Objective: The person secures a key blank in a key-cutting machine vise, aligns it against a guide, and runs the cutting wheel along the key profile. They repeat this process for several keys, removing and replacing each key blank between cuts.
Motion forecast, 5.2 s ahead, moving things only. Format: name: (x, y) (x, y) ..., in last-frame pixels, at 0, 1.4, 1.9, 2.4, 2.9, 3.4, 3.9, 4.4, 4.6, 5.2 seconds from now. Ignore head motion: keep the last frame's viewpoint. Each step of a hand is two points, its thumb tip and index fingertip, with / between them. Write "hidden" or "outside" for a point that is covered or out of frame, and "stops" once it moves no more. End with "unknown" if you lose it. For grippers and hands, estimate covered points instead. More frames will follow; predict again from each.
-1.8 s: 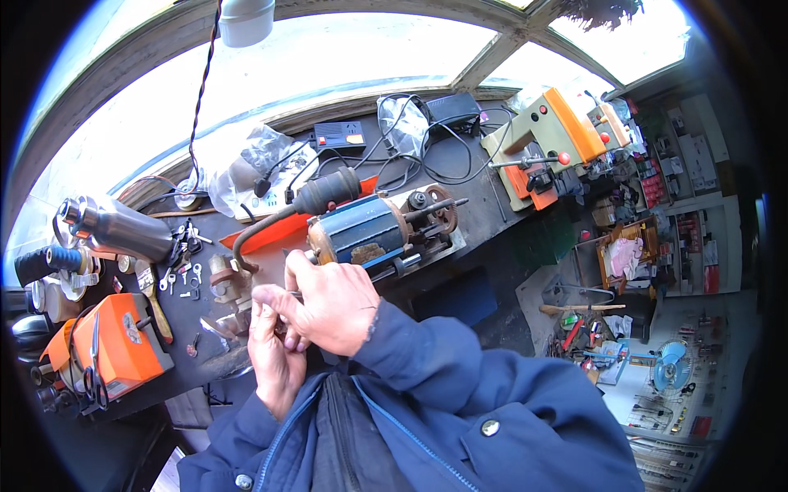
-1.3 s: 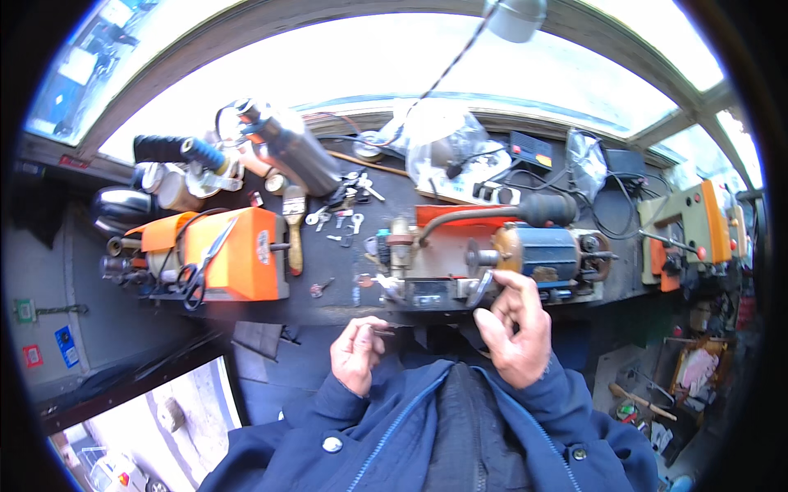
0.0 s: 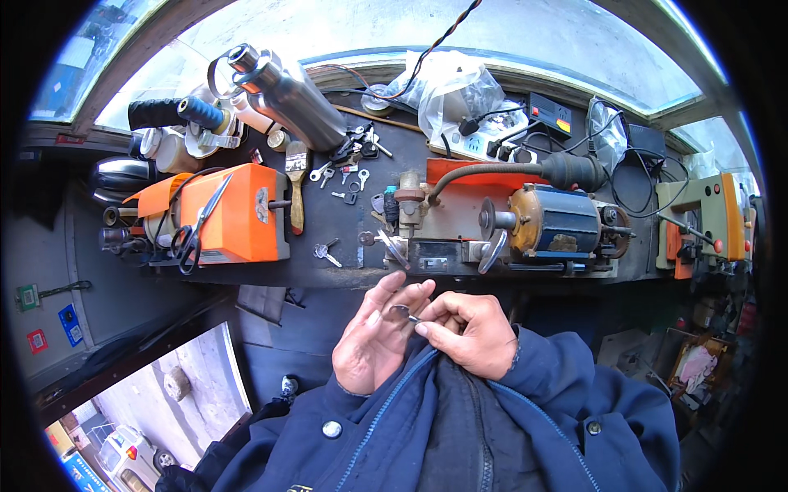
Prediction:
silver key blank: (404, 314) (458, 249) (456, 251) (458, 247) (460, 249) (462, 246) (464, 246) (461, 245) stops
left hand: (382, 313)/(399, 274) (451, 251)/(465, 241) (450, 252)/(462, 242) (449, 246)/(462, 240) (446, 245)/(463, 242) (456, 244)/(470, 244) (456, 241)/(472, 243) (454, 240)/(470, 243) (459, 236)/(469, 241) (447, 246)/(460, 242)
right hand: (422, 329)/(425, 323) (498, 275)/(495, 251) (483, 286)/(489, 254) (482, 285)/(488, 251) (482, 285)/(486, 250) (485, 285)/(491, 244) (509, 295)/(513, 266) (512, 304)/(514, 277) (512, 300)/(513, 276) (508, 293)/(506, 272)

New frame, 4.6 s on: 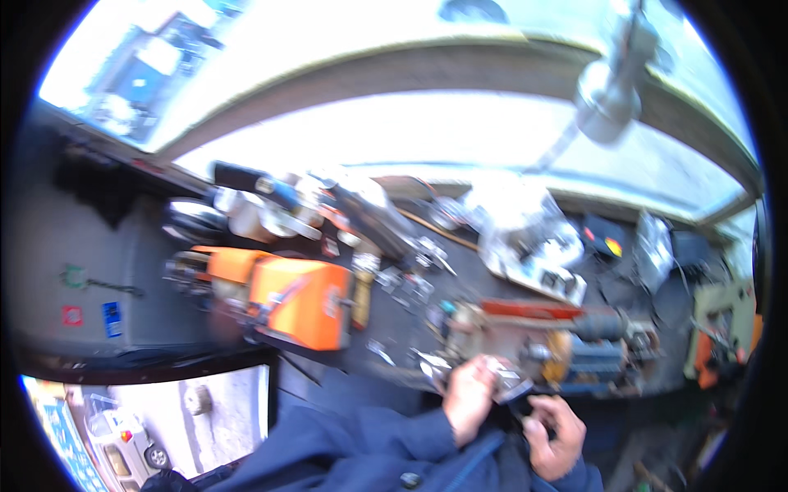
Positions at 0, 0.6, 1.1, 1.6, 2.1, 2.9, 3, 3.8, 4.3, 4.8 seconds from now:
left hand: (499, 359)/(508, 362) (489, 361)/(501, 357) (485, 366)/(495, 367) (485, 364)/(497, 365) (482, 372)/(499, 364) (486, 370)/(502, 368) stops
right hand: (529, 423)/(535, 403) (528, 416)/(531, 399) (526, 413)/(525, 397) (507, 408)/(518, 381) (507, 407)/(527, 366) (508, 395)/(518, 410) (527, 381)/(496, 413) (535, 382)/(478, 399) (509, 394)/(531, 407) (505, 381)/(511, 425)

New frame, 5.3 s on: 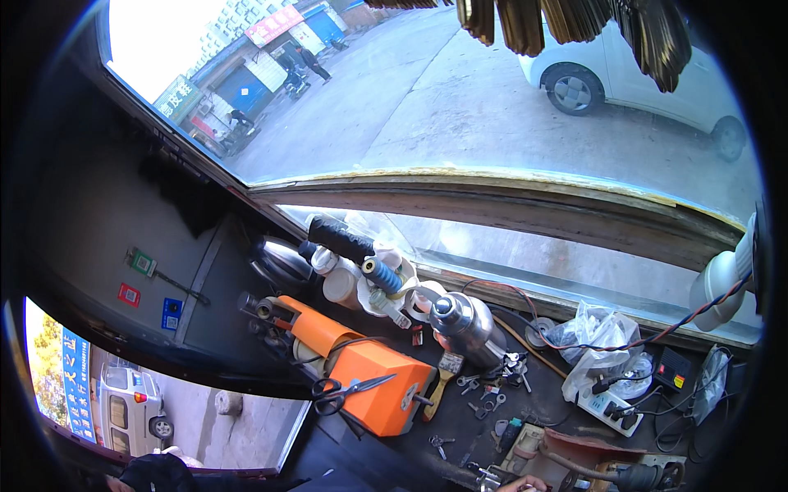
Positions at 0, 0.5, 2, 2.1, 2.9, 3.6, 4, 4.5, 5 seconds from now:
key machine vise carriage: (511, 489) (511, 489) outside outside outside outside outside stops
left hand: outside/(539, 491) (532, 489)/(541, 489) outside outside outside outside outside outside outside/(553, 491)

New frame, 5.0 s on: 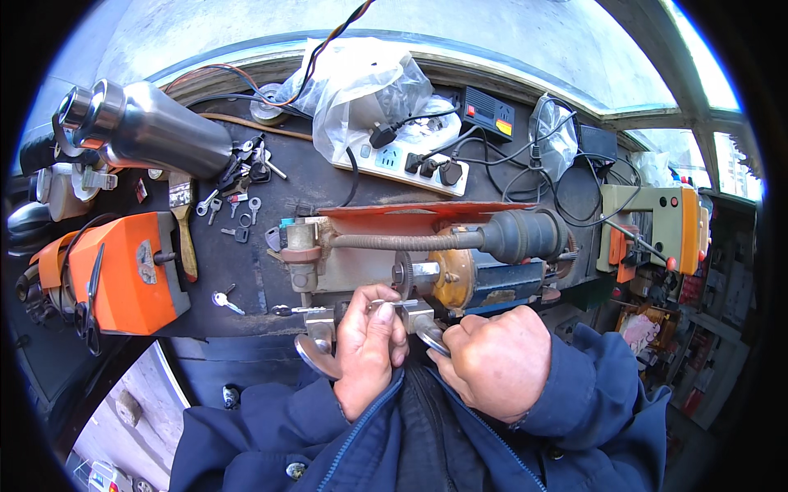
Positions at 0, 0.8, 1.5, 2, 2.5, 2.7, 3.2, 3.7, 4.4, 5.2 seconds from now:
round metal vise wing knob: (433, 342) (431, 344) (437, 335) (433, 333) (434, 362) (437, 360) (440, 357) (438, 368) (437, 346) (435, 348)
left hand: (389, 304)/(397, 296) (388, 304)/(396, 296) (386, 305)/(393, 296) (392, 320)/(388, 286) (399, 348)/(404, 306) (403, 344)/(408, 303) (412, 337)/(413, 304) (414, 337)/(414, 302) (335, 351)/(347, 329) (318, 343)/(339, 315)
right hand: (443, 362)/(467, 353) (465, 361)/(469, 349) (421, 349)/(444, 382) (422, 351)/(451, 381) (420, 384)/(454, 392) (423, 382)/(457, 390) (426, 372)/(457, 382) (434, 358)/(431, 399) (451, 307)/(417, 382) (447, 302)/(415, 373)

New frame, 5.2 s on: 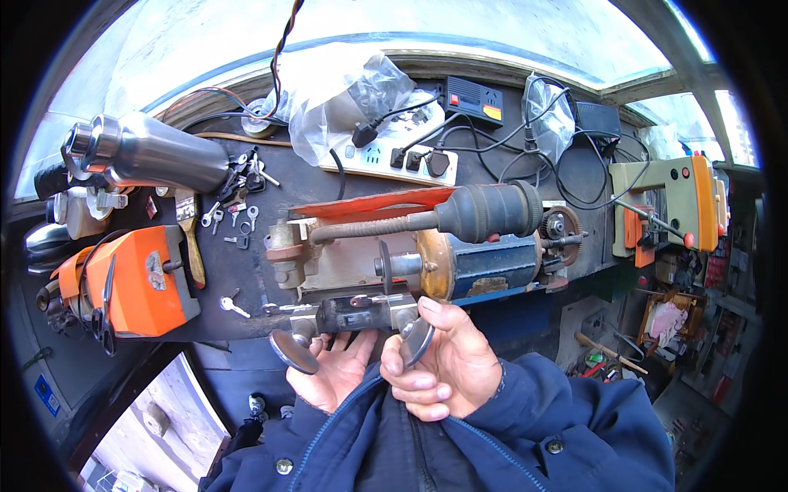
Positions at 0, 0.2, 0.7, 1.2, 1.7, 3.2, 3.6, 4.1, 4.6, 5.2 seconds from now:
round metal vise wing knob: (416, 341) (417, 338) (416, 335) (416, 334) (416, 334) (414, 329) (412, 329) (414, 331) (417, 331) (414, 324)
left hand: (314, 341)/(338, 314) (317, 344)/(336, 321) (332, 348)/(341, 333) (336, 347)/(336, 339) (337, 345)/(340, 337) (335, 346)/(339, 342) (322, 340)/(336, 345) (323, 338)/(334, 364) (342, 339)/(356, 335) (337, 331)/(346, 330)
right hand: (429, 294)/(395, 367) (433, 290)/(393, 366) (447, 294)/(376, 358) (446, 297)/(371, 357) (447, 294)/(373, 358) (450, 293)/(375, 351) (447, 294)/(371, 353) (448, 298)/(376, 355) (436, 289)/(389, 355) (429, 288)/(370, 367)

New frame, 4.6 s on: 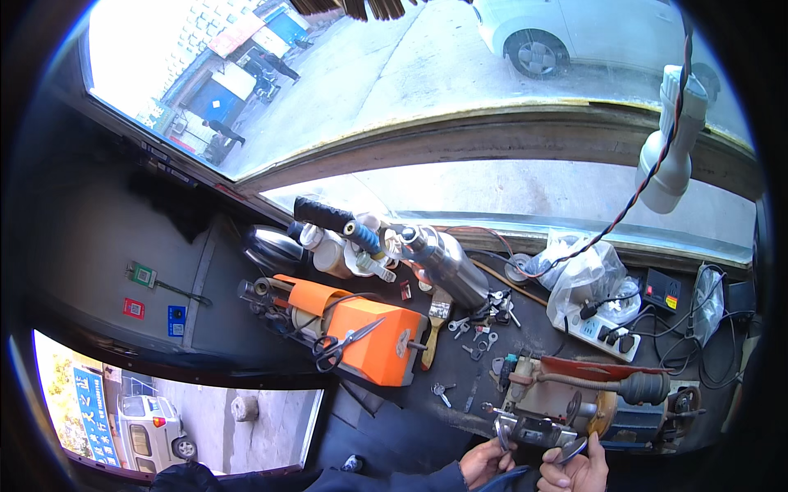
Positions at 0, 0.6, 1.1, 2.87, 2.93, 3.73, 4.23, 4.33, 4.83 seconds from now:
round metal vise wing knob: (571, 450) (567, 449) (570, 448) (557, 456) (557, 455) (565, 449) (574, 445) (572, 445) (483, 468)
key machine vise carriage: (537, 430) (526, 435) (529, 437) (526, 429) (526, 429) (529, 428) (527, 425) (524, 425) (495, 427)
left hand: (503, 448)/(512, 450) (499, 443)/(504, 445) (503, 445)/(504, 448) (491, 446)/(483, 457) (490, 445)/(484, 456) (480, 451)/(491, 449) (468, 447)/(478, 445) (466, 439)/(475, 434) (494, 405)/(501, 401)
right hand: (594, 428)/(548, 460) (590, 426)/(528, 466) (592, 425)/(531, 464) (593, 434)/(536, 456) (593, 434)/(537, 455) (595, 434)/(546, 456) (590, 441)/(548, 454) (586, 449)/(536, 458) (492, 434)/(515, 423)

